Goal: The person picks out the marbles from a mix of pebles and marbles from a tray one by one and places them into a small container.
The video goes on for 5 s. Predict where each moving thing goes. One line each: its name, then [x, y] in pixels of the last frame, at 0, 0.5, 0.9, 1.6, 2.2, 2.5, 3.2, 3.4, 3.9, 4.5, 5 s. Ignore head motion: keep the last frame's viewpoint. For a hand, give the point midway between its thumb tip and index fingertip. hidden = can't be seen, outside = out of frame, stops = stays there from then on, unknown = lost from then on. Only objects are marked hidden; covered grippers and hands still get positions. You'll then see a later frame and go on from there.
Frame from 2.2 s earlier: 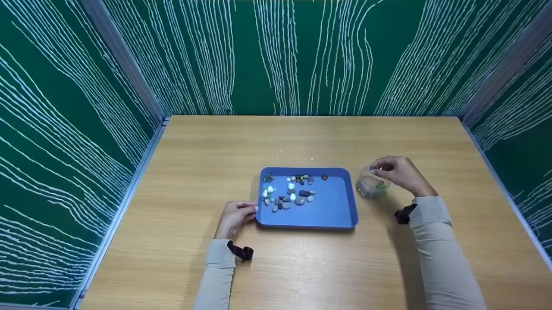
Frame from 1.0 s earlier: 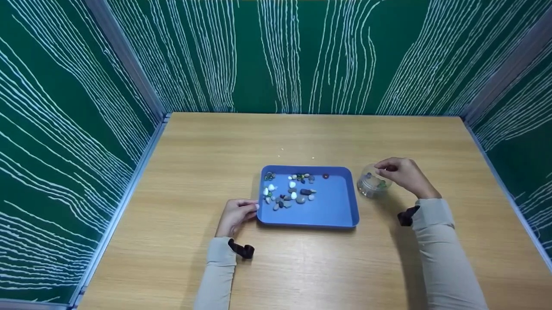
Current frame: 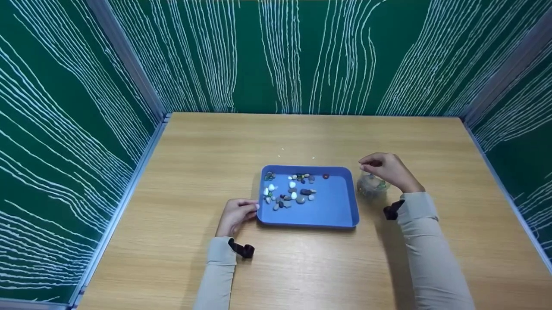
right hand: [370, 164] [355, 163] [339, 164] [317, 171] [301, 176] [295, 179] [285, 183] [283, 184] [280, 190] stops

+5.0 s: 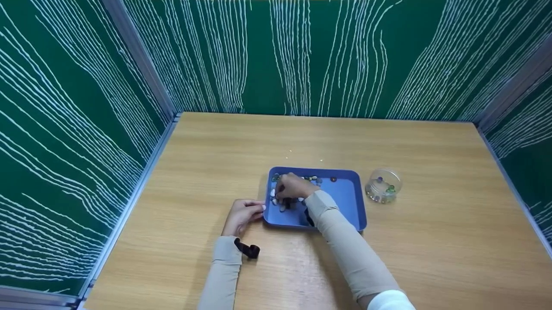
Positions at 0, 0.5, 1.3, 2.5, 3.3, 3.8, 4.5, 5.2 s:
pale green glass marble: [277, 196] [279, 194] [291, 188] [320, 177] [345, 174] [361, 174] [375, 177] [379, 179]
right hand: [287, 195] [289, 191] [302, 186] [331, 176] [356, 173] [373, 172] [387, 176] [390, 176]

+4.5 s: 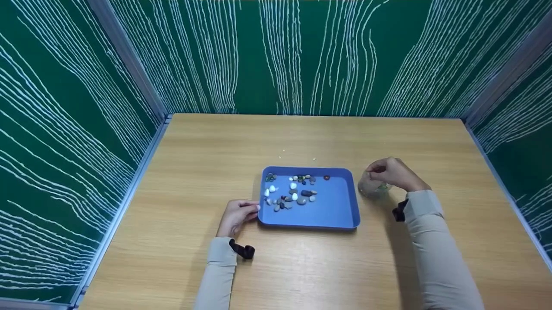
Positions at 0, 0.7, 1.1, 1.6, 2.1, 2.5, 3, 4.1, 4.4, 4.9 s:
right hand: [379, 173] [382, 172] [382, 173] [379, 173] [374, 170] [368, 168] [359, 165] [320, 164] [312, 165] [300, 168]

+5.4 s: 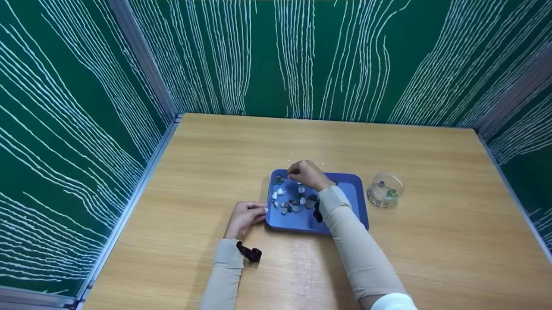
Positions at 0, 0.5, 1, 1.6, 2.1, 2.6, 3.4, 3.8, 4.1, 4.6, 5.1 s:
green glass marble: [279, 181] [279, 181] [279, 181] [279, 181] [280, 182] [281, 182] [288, 179] [295, 178] [301, 177] [313, 174] [328, 172]
right hand: [299, 174] [293, 178] [291, 180] [290, 182] [290, 184] [292, 183] [298, 180] [304, 177] [311, 176] [323, 174] [338, 172]

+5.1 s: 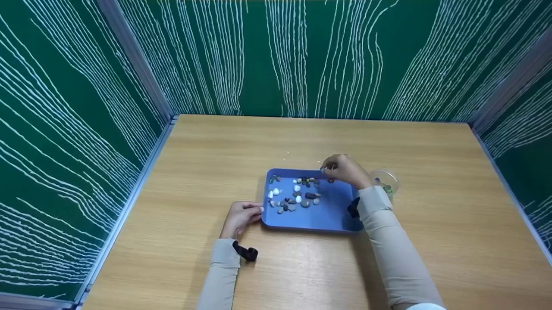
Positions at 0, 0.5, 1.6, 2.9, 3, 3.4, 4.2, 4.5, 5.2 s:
green glass marble: [323, 170] [340, 169] [367, 171] [377, 179] [377, 179] [377, 181] hidden hidden hidden
right hand: [333, 169] [352, 168] [378, 171] [389, 178] [389, 177] [389, 177] [388, 173] [384, 171] [365, 165]

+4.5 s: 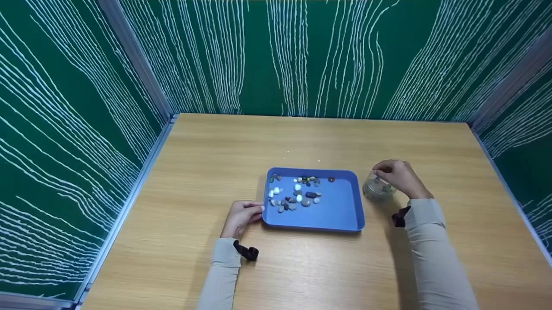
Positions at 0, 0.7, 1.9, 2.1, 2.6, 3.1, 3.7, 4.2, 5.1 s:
right hand: [385, 170] [365, 164] [312, 167] [305, 169] [292, 172] [284, 175] [282, 180] [282, 181] [287, 176]

